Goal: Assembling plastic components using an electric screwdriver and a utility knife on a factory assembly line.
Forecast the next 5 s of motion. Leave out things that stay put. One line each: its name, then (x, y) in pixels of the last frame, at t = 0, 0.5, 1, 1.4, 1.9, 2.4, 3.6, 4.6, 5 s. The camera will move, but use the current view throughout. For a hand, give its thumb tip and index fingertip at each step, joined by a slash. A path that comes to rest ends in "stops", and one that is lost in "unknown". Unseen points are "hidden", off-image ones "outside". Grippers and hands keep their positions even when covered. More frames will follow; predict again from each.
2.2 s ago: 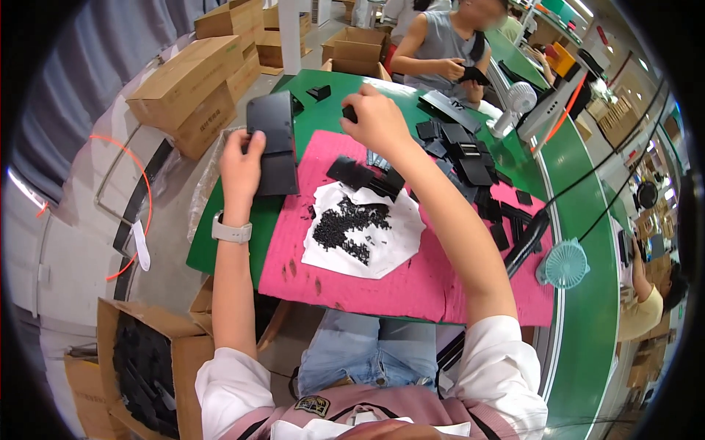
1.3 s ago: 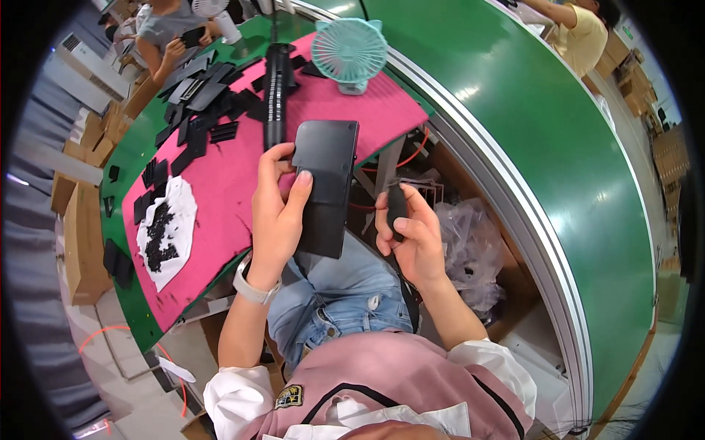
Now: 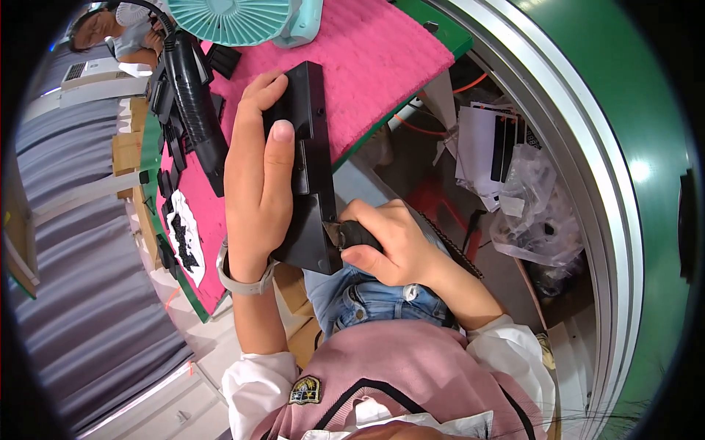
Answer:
utility knife wrapped in black tape: (352, 234) (357, 235) (358, 225) (354, 220) (355, 216) (359, 223) (359, 217) (352, 212) (358, 212)
right hand: (338, 260)/(347, 229) (338, 257)/(352, 234) (343, 246)/(352, 220) (342, 243)/(353, 206) (345, 243)/(360, 200) (341, 247)/(346, 221) (341, 245)/(350, 217) (346, 241)/(351, 199) (344, 244)/(349, 201)

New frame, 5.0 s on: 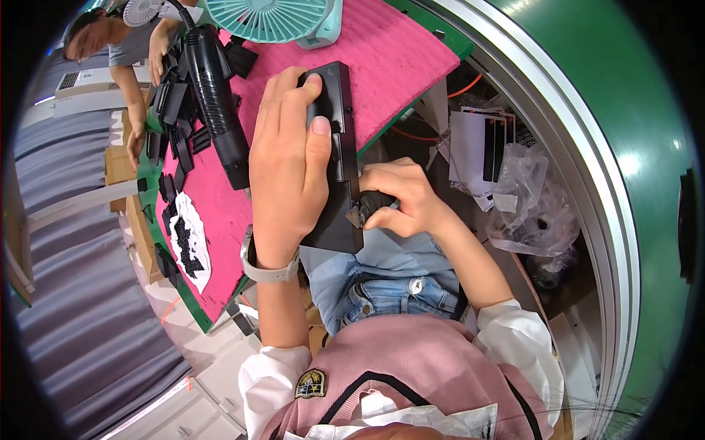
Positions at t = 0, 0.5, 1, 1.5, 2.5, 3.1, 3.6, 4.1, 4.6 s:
right hand: (361, 234)/(363, 194) (362, 235)/(364, 192) (356, 236)/(363, 198) (357, 237)/(364, 199) (364, 234)/(370, 185) (349, 243)/(361, 211) (365, 228)/(374, 186) (348, 248)/(359, 216) (359, 226)/(370, 185)

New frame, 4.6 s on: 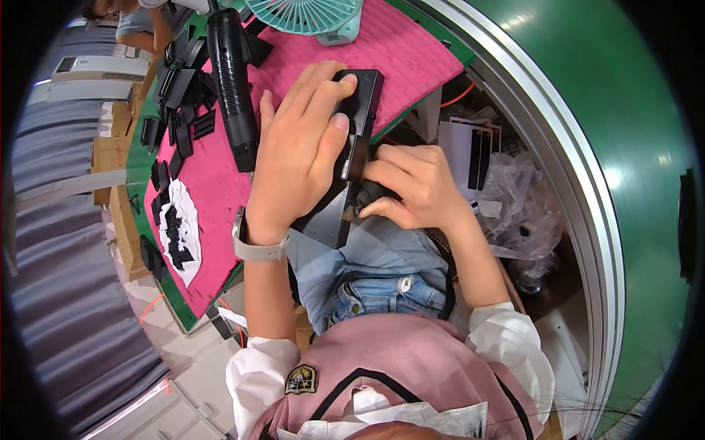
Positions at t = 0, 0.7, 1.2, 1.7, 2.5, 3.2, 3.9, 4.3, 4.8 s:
large black plastic housing: (350, 158) (351, 158) (350, 153) (349, 148) (344, 144) (343, 140) (336, 142) (332, 145) (343, 142)
utility knife wrapped in black tape: (369, 196) (386, 197) (409, 183) (403, 176) (391, 211) (373, 212) (370, 205) (388, 183) (393, 181)
right hand: (360, 215)/(373, 176) (367, 206)/(380, 178) (367, 196)/(368, 192) (369, 189)/(367, 185) (374, 228)/(374, 211) (360, 228)/(363, 215) (358, 212)/(368, 226) (381, 187)/(377, 203) (360, 194)/(359, 202)

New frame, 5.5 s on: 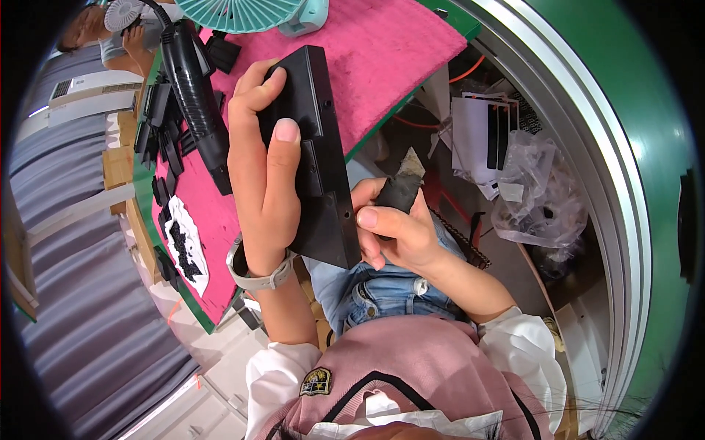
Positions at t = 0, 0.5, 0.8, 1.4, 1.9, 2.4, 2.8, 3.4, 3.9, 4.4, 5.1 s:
large black plastic housing: (315, 157) (318, 159) (315, 160) (335, 178) (337, 175) (336, 175) (334, 175) (329, 178) (334, 181) stops
utility knife wrapped in black tape: (400, 189) (398, 192) (411, 202) (392, 182) (371, 175) (371, 172) (367, 168) (372, 161) (374, 168) stops
left hand: (286, 125)/(282, 73) (290, 125)/(284, 75) (288, 125)/(280, 77) (328, 153)/(324, 77) (327, 153)/(319, 77) (324, 154)/(320, 78) (319, 151)/(324, 76) (327, 150)/(329, 76) (333, 157)/(344, 81) stops
right hand: (363, 213)/(350, 217) (357, 215)/(356, 212) (377, 220)/(383, 195) (370, 202)/(369, 181) (354, 189)/(353, 168) (354, 188)/(354, 160) (349, 179)/(353, 174) (352, 177)/(367, 168) (350, 186)/(369, 159) (348, 183)/(363, 161) (351, 185)/(362, 168)

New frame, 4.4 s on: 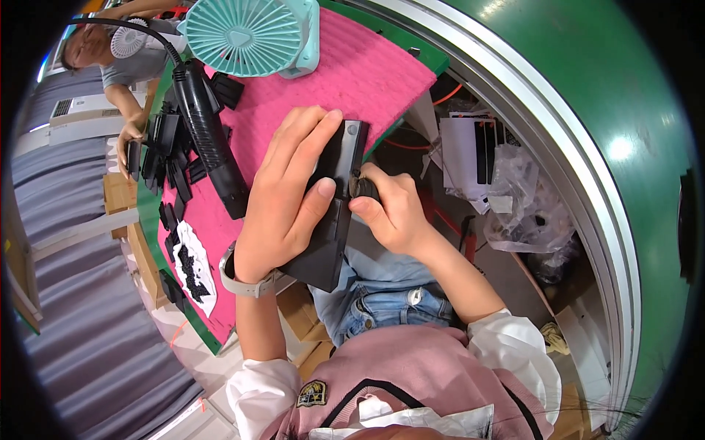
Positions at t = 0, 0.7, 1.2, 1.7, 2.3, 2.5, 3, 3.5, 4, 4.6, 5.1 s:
utility knife wrapped in black tape: (365, 189) (367, 191) (378, 181) (368, 185) (368, 182) (366, 183) (373, 176) (371, 170) (367, 177) (367, 188) (368, 192)
right hand: (343, 205)/(356, 185) (346, 208)/(355, 192) (352, 205)/(371, 180) (345, 196)/(357, 190) (350, 189)/(356, 193) (354, 183)/(357, 198) (347, 191)/(361, 177) (349, 185)/(362, 171) (355, 178)/(361, 191) (342, 194)/(354, 191) (346, 206)/(360, 183)

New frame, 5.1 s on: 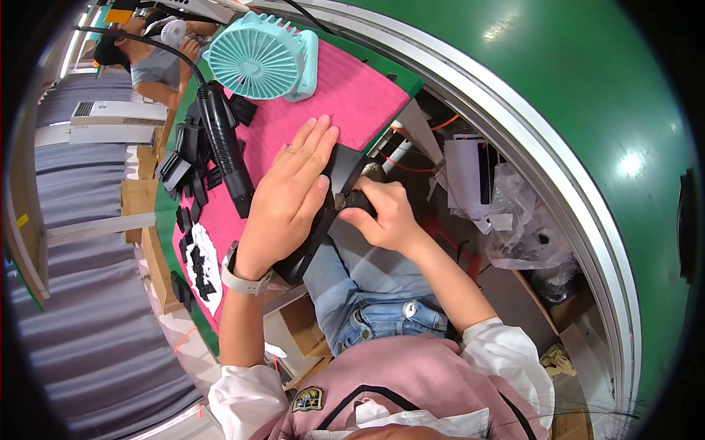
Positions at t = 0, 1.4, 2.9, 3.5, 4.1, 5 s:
large black plastic housing: (323, 214) (315, 213) (314, 213) (326, 215) (339, 217) (303, 224)
utility knife wrapped in black tape: (357, 201) (348, 198) (344, 194) (355, 184) (417, 148) (365, 219)
left hand: (318, 179)/(333, 131) (314, 178)/(330, 129) (308, 173)/(320, 125) unknown
right hand: (336, 212)/(350, 194) (329, 203)/(342, 203) (326, 194)/(334, 193) (340, 202)/(369, 173) (413, 148)/(404, 159) (329, 219)/(332, 212)

